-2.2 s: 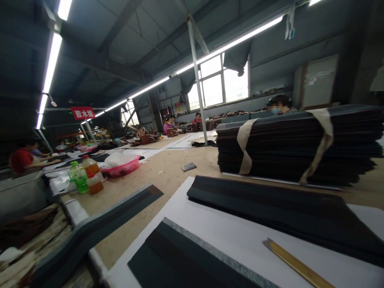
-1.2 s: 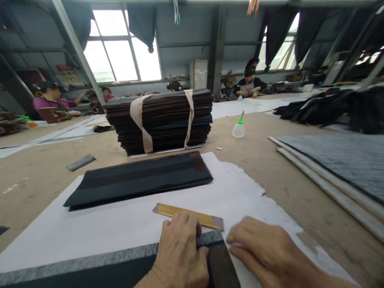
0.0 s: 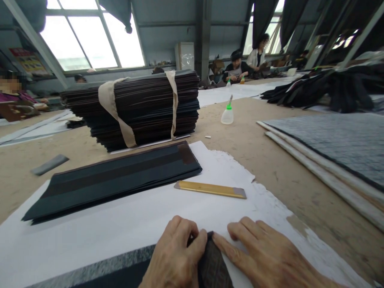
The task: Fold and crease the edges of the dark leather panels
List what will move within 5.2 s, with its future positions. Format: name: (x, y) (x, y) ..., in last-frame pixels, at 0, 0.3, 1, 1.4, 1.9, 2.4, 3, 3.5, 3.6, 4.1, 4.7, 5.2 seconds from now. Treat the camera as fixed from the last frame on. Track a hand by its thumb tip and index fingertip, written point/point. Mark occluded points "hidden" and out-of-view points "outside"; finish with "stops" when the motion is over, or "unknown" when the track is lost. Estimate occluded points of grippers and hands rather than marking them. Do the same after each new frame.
dark leather panel: (135, 274) (135, 277) (130, 277) (109, 283) (116, 283) (126, 271) (114, 274) (112, 279) (108, 282) outside outside outside
flat yellow creasing tool: (210, 189) (210, 189) (210, 189) (210, 189) (210, 189) (211, 189) (221, 190) (233, 225) (227, 225) (215, 228) (201, 229) (188, 231)
left hand: (198, 241)/(210, 231) (202, 249)/(209, 233) (198, 251)/(209, 234) (176, 260)/(195, 239) (178, 258)/(192, 242) (179, 247)/(190, 242) (182, 255)/(192, 238) (173, 259)/(193, 241) (173, 259)/(193, 240) (166, 252)/(182, 226) (130, 261)/(153, 255) (134, 266)/(154, 254)
right hand: (245, 250)/(220, 240) (245, 251)/(220, 239) (250, 256)/(219, 246) (242, 259)/(215, 251) (214, 254)/(192, 240) (237, 214)/(221, 209) (240, 192)/(215, 188) (241, 228)/(218, 219) (234, 228)/(212, 220) (223, 230)/(203, 225) (207, 228)/(188, 225) (192, 231)/(173, 228)

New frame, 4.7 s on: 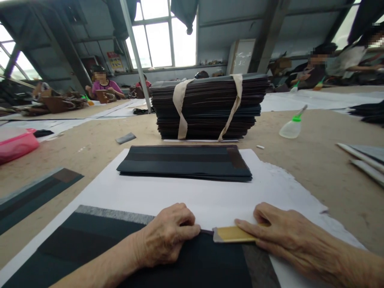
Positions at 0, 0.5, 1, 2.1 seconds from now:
dark leather panel: (141, 270) (148, 273) (151, 258) (140, 256)
flat yellow creasing tool: (246, 235) (232, 231) (226, 228) (200, 222)
left hand: (186, 229)/(204, 234) (188, 234)/(204, 233) (163, 219)/(174, 227) (135, 216)/(145, 220)
right hand: (256, 237)/(235, 225) (239, 232)/(220, 221) (234, 228)/(215, 220) (206, 221)/(188, 212)

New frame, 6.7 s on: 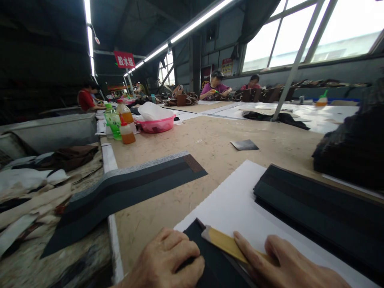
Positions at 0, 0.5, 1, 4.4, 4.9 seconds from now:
dark leather panel: (217, 268) (218, 266) (218, 266) (201, 283) outside
left hand: outside/(204, 266) (193, 260)/(205, 263) outside/(206, 256) unknown

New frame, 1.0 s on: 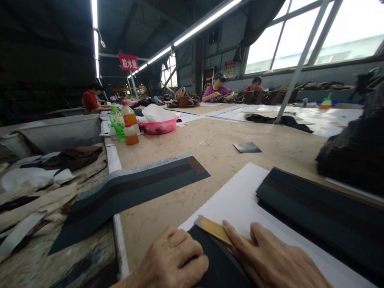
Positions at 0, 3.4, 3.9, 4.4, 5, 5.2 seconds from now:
dark leather panel: (220, 268) (202, 285) outside outside outside outside

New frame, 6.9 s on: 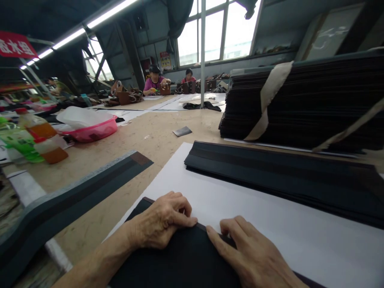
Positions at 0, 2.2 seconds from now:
dark leather panel: (189, 262) (167, 240)
left hand: (184, 221)/(200, 230) (216, 257)/(225, 268)
right hand: (232, 247)/(208, 229) (244, 250)/(233, 261)

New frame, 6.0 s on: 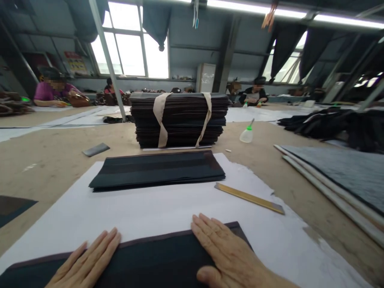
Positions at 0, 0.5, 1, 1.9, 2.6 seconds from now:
dark leather panel: (150, 262) (136, 270) outside outside outside

